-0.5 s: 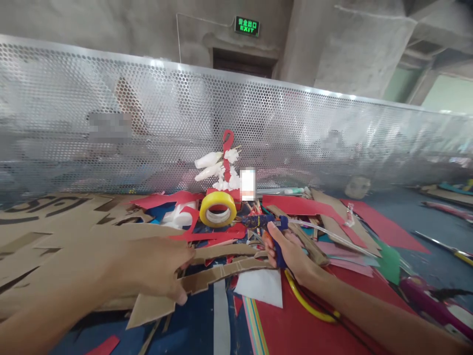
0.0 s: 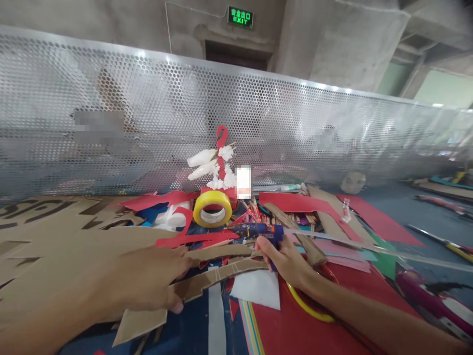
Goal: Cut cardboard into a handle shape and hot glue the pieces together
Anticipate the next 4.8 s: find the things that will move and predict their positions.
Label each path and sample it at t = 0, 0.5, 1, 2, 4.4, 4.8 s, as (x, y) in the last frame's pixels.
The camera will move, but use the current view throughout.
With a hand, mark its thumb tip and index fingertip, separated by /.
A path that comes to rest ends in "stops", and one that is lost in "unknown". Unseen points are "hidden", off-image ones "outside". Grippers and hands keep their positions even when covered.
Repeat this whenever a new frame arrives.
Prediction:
blue hot glue gun: (265, 234) (257, 242) (256, 238) (259, 235) (251, 253) (253, 245)
gun-shaped cardboard cutout with wide end: (192, 286) (191, 286) (191, 286) (191, 286) (208, 291) (210, 281)
right hand: (258, 237)/(262, 254) (251, 247)/(254, 261) (253, 240)/(253, 255) (255, 236)/(262, 260) (251, 263)/(259, 274) (253, 251)/(268, 272)

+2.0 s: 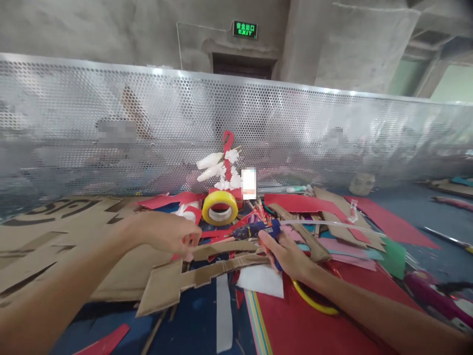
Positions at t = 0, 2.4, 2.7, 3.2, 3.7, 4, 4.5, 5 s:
blue hot glue gun: (262, 231) (254, 247) (257, 239) (262, 228) (263, 231) (262, 239) (256, 248) (257, 245)
gun-shaped cardboard cutout with wide end: (200, 276) (216, 281) (217, 272) (217, 262) (218, 260) (219, 261) (219, 266) (219, 265)
left hand: (189, 254)/(191, 249) (201, 296)/(199, 276) (201, 272)/(199, 261) (200, 262)/(198, 253) (205, 260)/(202, 262) (208, 259)/(210, 263) (212, 263)/(206, 267) (212, 263)/(208, 268)
right hand: (259, 231)/(266, 254) (254, 254)/(263, 266) (256, 243)/(271, 264) (266, 232)/(262, 260) (260, 234)/(270, 255) (258, 244)/(274, 256) (252, 254)/(267, 265) (256, 249)/(262, 265)

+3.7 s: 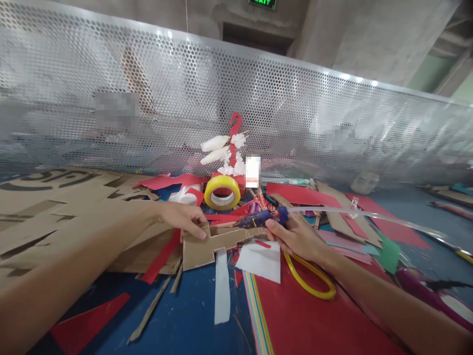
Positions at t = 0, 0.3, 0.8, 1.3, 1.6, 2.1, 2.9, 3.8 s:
blue hot glue gun: (266, 218) (264, 226) (257, 233) (258, 231) (259, 223) (263, 224) (261, 226) (265, 222)
right hand: (264, 220)/(271, 241) (260, 230)/(275, 243) (254, 239)/(267, 251) (258, 234)/(261, 250) (268, 225)/(252, 226) (273, 216)/(258, 218) (268, 220)/(271, 248) (267, 218)/(267, 244)

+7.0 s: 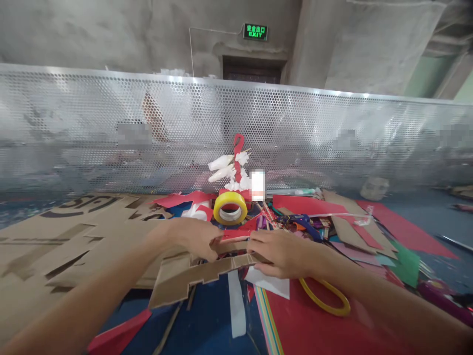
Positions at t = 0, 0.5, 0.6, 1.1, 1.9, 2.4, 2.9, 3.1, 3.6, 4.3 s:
gun-shaped cardboard cutout with wide end: (208, 270) (212, 242) (217, 237) (225, 229) (244, 243) (247, 244) (245, 240) (246, 242) (246, 243) (246, 247)
long red paper strip: (183, 272) (172, 290) stops
right hand: (258, 266)/(256, 260) (262, 245)/(257, 235) (265, 240)/(259, 230) (272, 234)/(264, 229) (264, 246)/(264, 238) (256, 254)/(259, 243) (255, 249)/(257, 242) (254, 252)/(261, 243) (253, 255)/(261, 247) (256, 256)/(260, 247)

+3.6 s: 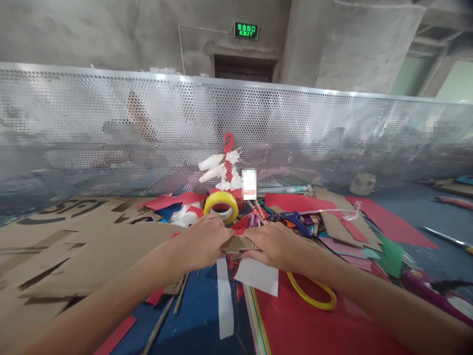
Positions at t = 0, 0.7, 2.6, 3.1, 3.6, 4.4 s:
gun-shaped cardboard cutout with wide end: (236, 244) (236, 248) (224, 283) (226, 290) (230, 291) (232, 290)
large cardboard sheet with stepped edge: (111, 253) (111, 253) (111, 253) (111, 253) (111, 253) (97, 258)
long red paper strip: (155, 297) (155, 297) (169, 269) (164, 280) (171, 301) (187, 349)
left hand: (221, 248)/(223, 249) (220, 253)/(218, 254) (200, 254)/(208, 235) (201, 254)/(207, 237) unknown
right hand: (242, 255)/(251, 247) (245, 256)/(250, 247) (251, 287)/(248, 272) (254, 284)/(253, 273) (258, 282)/(257, 272) (259, 282)/(256, 273)

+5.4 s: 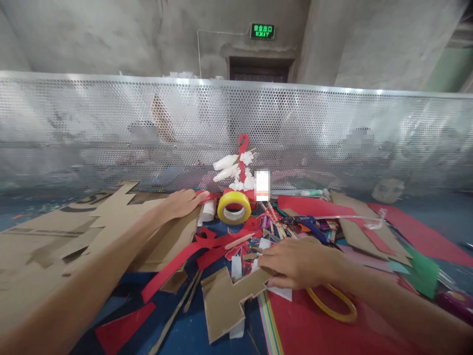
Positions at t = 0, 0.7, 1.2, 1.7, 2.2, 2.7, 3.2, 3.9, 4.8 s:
gun-shaped cardboard cutout with wide end: (242, 289) (242, 289) (242, 289) (242, 289) (242, 289) (243, 287) (242, 274) (236, 246) (234, 249)
large cardboard sheet with stepped edge: (129, 232) (143, 235) (141, 234) (242, 196) (233, 202) (173, 214) (154, 207) (128, 199) (132, 187)
left hand: (207, 194)/(193, 208) (225, 207)/(215, 212) (221, 191)/(210, 201) (282, 234)/(273, 244) (261, 237)/(267, 234) (245, 232)/(245, 229) (229, 217)/(229, 216) (214, 204)/(215, 205) (216, 205)/(216, 206)
right hand: (270, 284)/(267, 275) (251, 269)/(237, 231) (192, 253)/(199, 238) (291, 210)/(284, 208) (294, 226)/(279, 217) (300, 271)/(287, 250) (294, 263)/(293, 253) (277, 253)/(280, 251) (265, 255)/(267, 248)

